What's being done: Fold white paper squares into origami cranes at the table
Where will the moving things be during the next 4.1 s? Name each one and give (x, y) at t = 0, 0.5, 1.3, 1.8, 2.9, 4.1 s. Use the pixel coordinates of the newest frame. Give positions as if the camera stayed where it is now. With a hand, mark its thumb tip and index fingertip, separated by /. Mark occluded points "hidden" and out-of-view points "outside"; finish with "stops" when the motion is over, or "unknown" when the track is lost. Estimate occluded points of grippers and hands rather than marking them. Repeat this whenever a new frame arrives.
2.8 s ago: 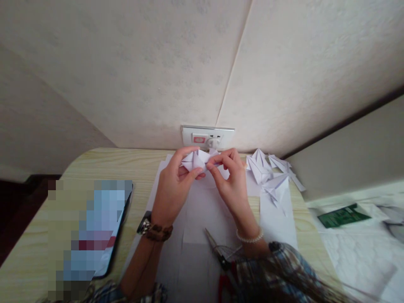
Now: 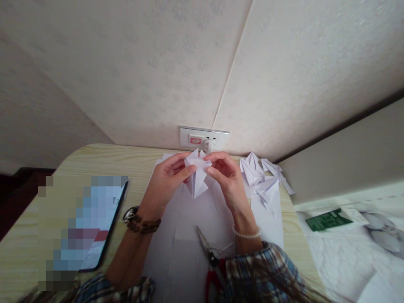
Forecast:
left hand: (201, 166)/(197, 156) (202, 167)/(197, 155) (199, 171)/(201, 157) (197, 167)/(200, 162) (201, 170)/(202, 167) (203, 168)/(201, 167)
right hand: (205, 167)/(206, 161) (203, 169)/(208, 165) (207, 169)/(208, 162) (204, 171)/(208, 166) stops

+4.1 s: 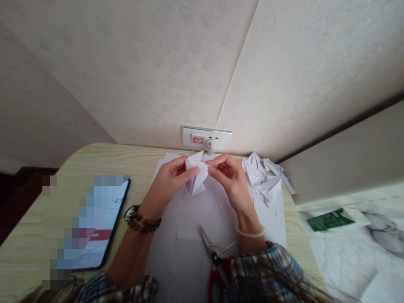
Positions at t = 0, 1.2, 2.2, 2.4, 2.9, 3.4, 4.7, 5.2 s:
folded white paper origami: (197, 171) (199, 167) (199, 168) (199, 168) (198, 168) (203, 159) (193, 158) (192, 157)
left hand: (206, 168)/(204, 166) (199, 163)/(194, 165) (194, 161)/(189, 163) (195, 162)/(189, 164) (195, 162)/(188, 165) (199, 163)/(192, 151) (198, 163)/(184, 145) (198, 165)/(186, 148)
right hand: (207, 167)/(209, 167) (208, 164)/(208, 164) (206, 166)/(206, 168) (206, 166)/(206, 167) (205, 166)/(205, 167) (208, 162)/(213, 162) (196, 167)/(202, 173) (199, 166)/(202, 174)

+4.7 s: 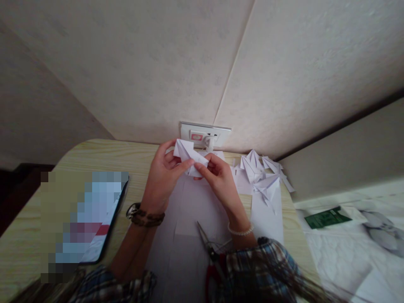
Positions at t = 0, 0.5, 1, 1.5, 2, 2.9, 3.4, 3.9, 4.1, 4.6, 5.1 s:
folded white paper origami: (191, 155) (191, 154) (195, 152) (193, 152) (192, 152) (195, 153) (197, 156) (201, 157) (202, 158) (203, 164) (204, 167)
left hand: (196, 160)/(182, 142) (197, 162)/(184, 145) (198, 160)/(190, 148) (201, 162)/(198, 165) (199, 161)/(195, 167) (199, 161)/(195, 168) (199, 163)/(196, 168) (206, 166)/(201, 170) (206, 166)/(202, 170) (207, 170)/(204, 172) (208, 174)/(203, 178)
right hand: (194, 163)/(200, 170) (197, 162)/(200, 171) (203, 160)/(201, 168) (202, 159)/(197, 165) (199, 161)/(194, 167) (201, 160)/(201, 170) (198, 163)/(206, 178) (202, 162)/(212, 179) (204, 161)/(210, 178) (208, 157)/(212, 175) (212, 155)/(214, 171)

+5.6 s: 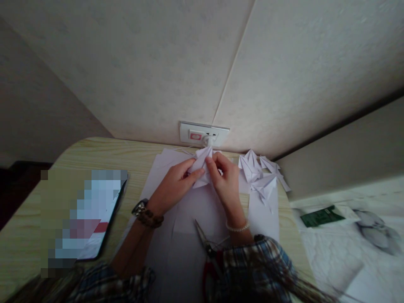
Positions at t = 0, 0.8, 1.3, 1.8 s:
folded white paper origami: (201, 164) (194, 153) stops
left hand: (206, 169)/(197, 178) (198, 159)/(195, 166) (199, 158)/(193, 159) (200, 159)/(193, 162)
right hand: (207, 157)/(212, 173) (199, 160)/(207, 177) (193, 164)/(203, 178) (191, 165)/(195, 179)

